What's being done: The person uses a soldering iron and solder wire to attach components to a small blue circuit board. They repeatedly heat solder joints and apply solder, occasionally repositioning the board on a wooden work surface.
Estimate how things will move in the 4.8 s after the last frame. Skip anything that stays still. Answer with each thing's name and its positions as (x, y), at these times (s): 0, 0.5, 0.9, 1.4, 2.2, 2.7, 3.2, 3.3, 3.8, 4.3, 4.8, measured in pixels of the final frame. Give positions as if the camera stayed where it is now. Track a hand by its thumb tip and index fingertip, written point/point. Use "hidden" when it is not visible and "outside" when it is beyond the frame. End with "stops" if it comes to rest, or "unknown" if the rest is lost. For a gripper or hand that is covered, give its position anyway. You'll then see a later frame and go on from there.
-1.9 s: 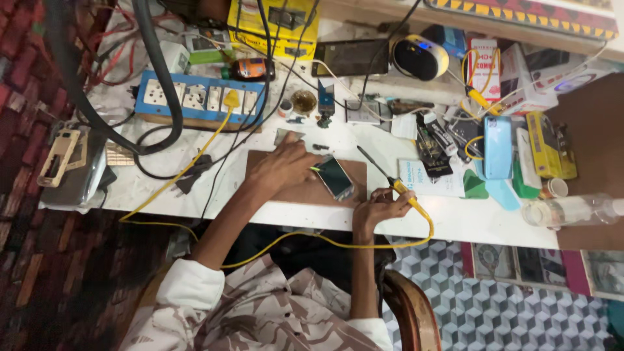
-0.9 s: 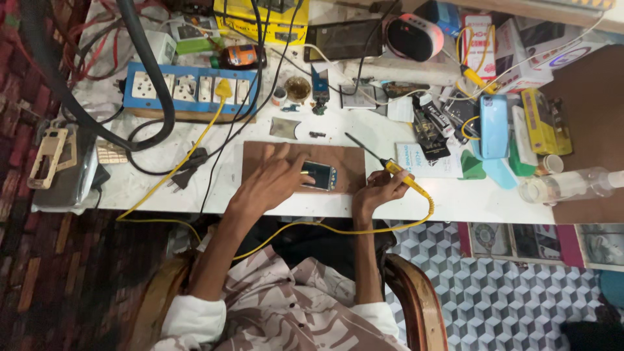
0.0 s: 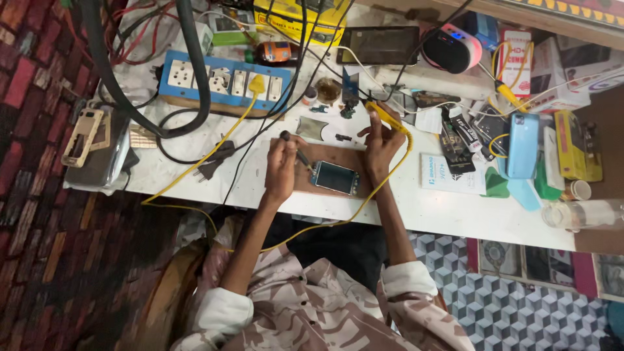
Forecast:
yellow soldering iron: (373, 107) (366, 107) (368, 107) (366, 109) (360, 113) (407, 135) (422, 169) (420, 172) (417, 190) (414, 197) (415, 199)
black and green screwdriver: (297, 151) (301, 151) (302, 151) (305, 151) (307, 154) (305, 151) (304, 153) (305, 154) (297, 161) (295, 163) (295, 168)
left hand: (292, 142)/(305, 147) (299, 143)/(308, 146) (298, 143)/(307, 148) (302, 144)/(311, 148) (306, 145)/(314, 150) (302, 143)/(311, 149) (303, 145)/(311, 150) (303, 145)/(311, 151) (293, 155)/(295, 161) (292, 159)/(299, 160) (295, 165)/(297, 165)
right hand: (373, 115)/(376, 105) (364, 112)/(366, 104) (367, 113)/(366, 103) (364, 117)/(365, 103) (360, 119)/(361, 106) (418, 142)/(414, 135) (441, 171)/(425, 176) (441, 174)/(425, 178) (439, 193)/(420, 193) (435, 199)/(425, 191) (438, 198)/(424, 196)

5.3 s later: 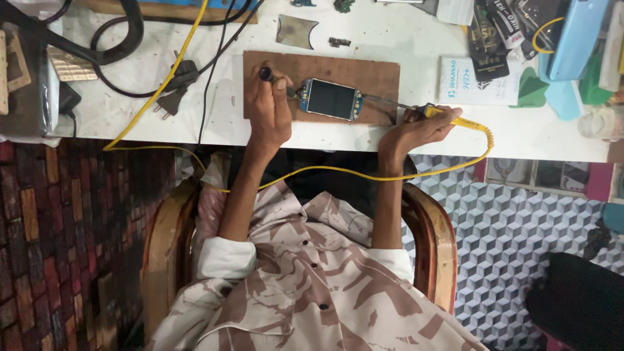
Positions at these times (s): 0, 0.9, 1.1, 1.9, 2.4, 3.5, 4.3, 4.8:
left hand: (280, 80)/(283, 71) (279, 83)/(290, 83) stops
right hand: (460, 114)/(440, 105) (455, 109)/(433, 109) (456, 109)/(435, 109) (452, 110)/(435, 110) (453, 110)/(446, 102) (457, 116)/(441, 110) (461, 122)/(451, 111) (461, 123)/(441, 122)

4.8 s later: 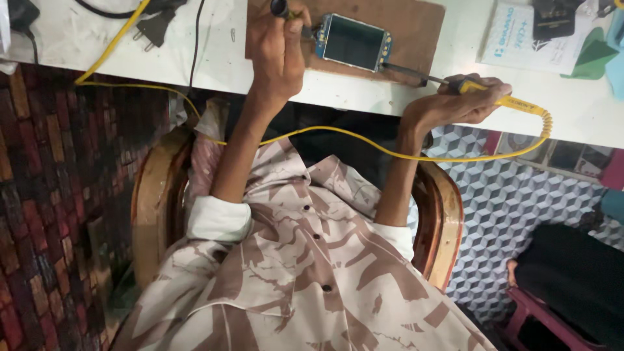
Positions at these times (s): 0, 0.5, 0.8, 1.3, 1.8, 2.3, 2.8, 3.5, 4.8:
yellow soldering iron: (466, 87) (468, 85) (466, 85) (469, 86) (467, 82) (471, 81) (470, 72) (465, 48) (495, 18)
black and green screwdriver: (293, 18) (294, 19) (293, 18) (294, 17) (293, 14) (292, 15) (291, 11) (305, 16) (345, 13)
left hand: (295, 22)/(304, 20) (298, 22)/(305, 18) (299, 22)/(306, 18) (298, 19)/(307, 17) (298, 16)/(306, 15) (295, 18)/(305, 16) (295, 16)/(304, 14) (313, 19)/(319, 14) (529, 65)/(566, 24)
right hand: (505, 89)/(478, 85) (506, 91)/(478, 84) (508, 89)/(477, 85) (508, 91)/(479, 86) (503, 89)/(481, 80) (508, 86)/(483, 81) (509, 70)/(483, 71) (482, 28)/(465, 43) outside

